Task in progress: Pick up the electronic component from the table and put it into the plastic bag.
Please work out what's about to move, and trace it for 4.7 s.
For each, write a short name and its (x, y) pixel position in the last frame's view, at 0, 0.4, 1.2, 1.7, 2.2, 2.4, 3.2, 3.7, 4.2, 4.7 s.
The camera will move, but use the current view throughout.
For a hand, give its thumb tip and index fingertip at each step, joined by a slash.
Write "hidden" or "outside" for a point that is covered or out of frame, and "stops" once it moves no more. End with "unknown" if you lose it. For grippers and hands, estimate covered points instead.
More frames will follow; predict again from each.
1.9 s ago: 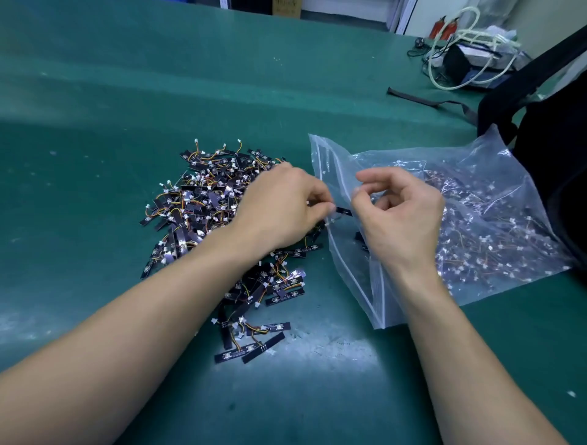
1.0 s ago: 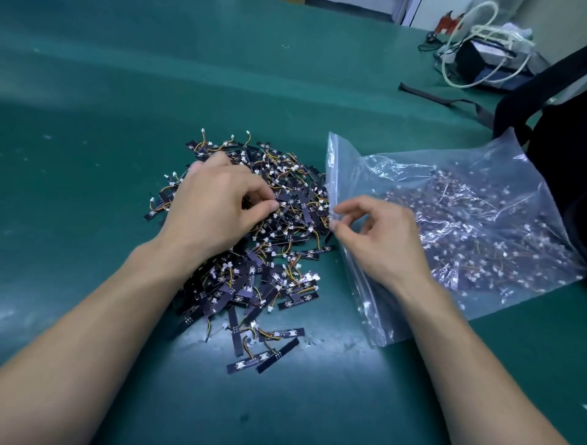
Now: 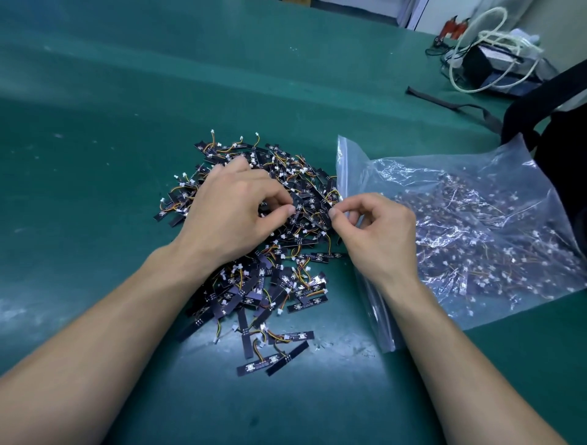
small black circuit strip with wire: (323, 204) (319, 200) (318, 207) (315, 211) (315, 213) (315, 214) stops
left hand: (294, 206)/(287, 206) (306, 204)/(296, 195) (306, 208)/(304, 199) (306, 208)/(301, 208) (301, 208)/(295, 211) (305, 214)/(299, 211) (307, 215)/(302, 217) (307, 214)/(300, 215) (308, 217)/(304, 210) (308, 222)/(303, 213)
right hand: (333, 212)/(333, 216) (334, 208)/(336, 207) (333, 211)/(330, 212) (325, 214)/(324, 214) (322, 217)/(322, 215) (325, 215)/(325, 221) (322, 219)/(322, 218) (328, 215)/(326, 219) (328, 216)/(328, 216) (326, 219)/(327, 216)

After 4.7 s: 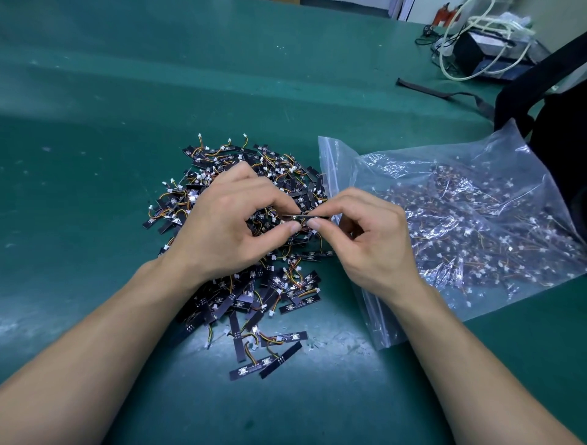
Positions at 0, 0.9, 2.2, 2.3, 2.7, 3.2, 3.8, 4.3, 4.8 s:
clear plastic zip bag: (449, 232) (449, 232) (449, 232) (449, 232) (449, 232) (449, 232) (449, 232) (461, 233) (477, 233)
small black circuit strip with wire: (305, 217) (306, 217) (303, 216) (302, 216) (302, 215) (301, 215) (303, 211) (296, 206) (379, 220)
left hand: (295, 221)/(290, 212) (292, 216)/(286, 215) (292, 216)/(288, 213) (292, 217)/(288, 213) (291, 214)/(288, 215) (291, 215)/(287, 216) (289, 212)/(285, 215) (291, 205)/(282, 208) (367, 212)/(356, 227)
right hand: (314, 218)/(314, 214) (312, 222)/(311, 212) (313, 218)/(313, 221) (313, 216)/(313, 220) (311, 218)/(311, 220) (311, 218)/(311, 218) (329, 210)/(332, 198) (365, 201)/(360, 182) (387, 190)/(383, 165)

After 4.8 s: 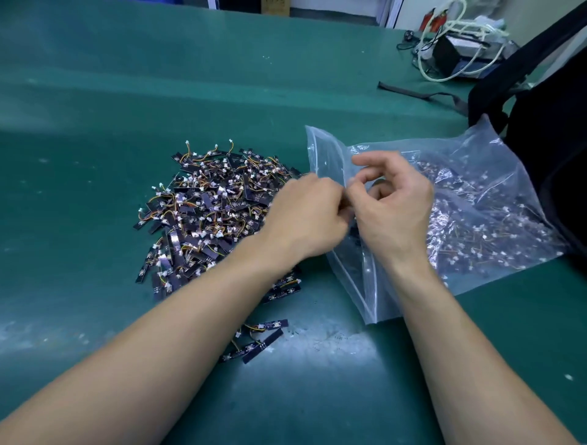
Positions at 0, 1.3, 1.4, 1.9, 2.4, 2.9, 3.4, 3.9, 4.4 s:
clear plastic zip bag: (436, 218) (413, 221) stops
left hand: (342, 205)/(332, 220) (265, 200)/(261, 195) (265, 201)/(262, 198) (267, 202)/(263, 199) (264, 189)/(260, 171) (270, 196)/(265, 198) (282, 210)/(277, 202) (277, 209)/(273, 210) (273, 206)/(268, 211)
right hand: (357, 183)/(352, 161) (290, 215)/(286, 201) (288, 217)/(285, 201) (284, 222)/(282, 198) (297, 205)/(295, 180) (289, 211)/(291, 189) (297, 204)/(296, 205) (294, 205)/(294, 208) (292, 209)/(290, 210)

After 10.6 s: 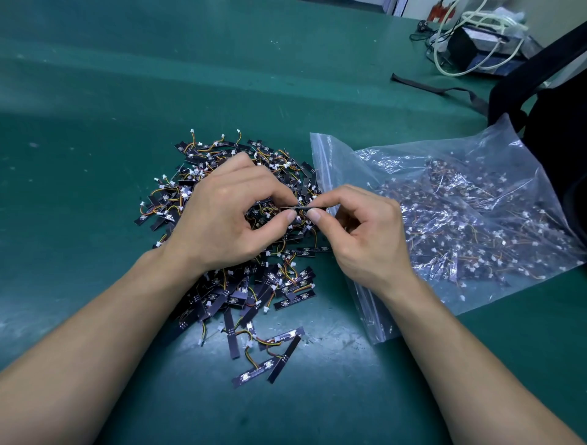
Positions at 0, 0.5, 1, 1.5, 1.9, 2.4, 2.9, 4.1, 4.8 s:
clear plastic zip bag: (443, 228) (443, 228) (443, 228) (443, 228) (455, 227) (471, 224) (455, 227) (442, 227) (442, 227)
small black circuit strip with wire: (300, 207) (300, 206) (300, 207) (299, 203) (298, 195) (368, 196) hidden hidden hidden
left hand: (291, 205)/(289, 203) (289, 202)/(287, 203) (290, 204)/(286, 206) (290, 205)/(278, 210) (293, 196)/(283, 199) (363, 199)/(351, 208) (303, 190)/(293, 195) (281, 190)/(286, 168) (293, 209)/(292, 195)
right hand: (314, 208)/(313, 207) (310, 207)/(311, 207) (310, 208)/(311, 207) (325, 210)/(334, 195) (353, 194)/(350, 188) (379, 172)/(382, 163) (340, 202)/(340, 201) (325, 207)/(326, 211) (314, 207)/(313, 208)

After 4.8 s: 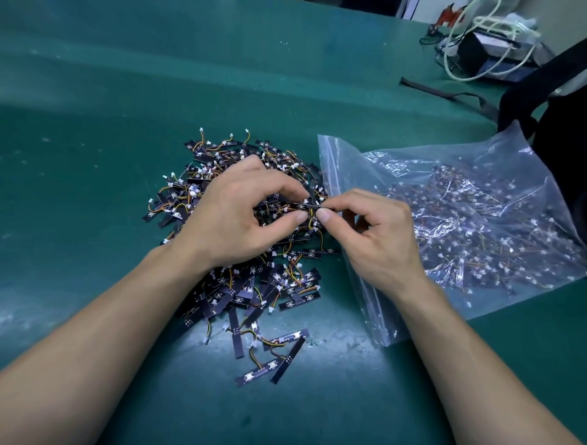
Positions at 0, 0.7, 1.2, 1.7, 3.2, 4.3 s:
left hand: (301, 210)/(300, 196) (303, 209)/(300, 207) stops

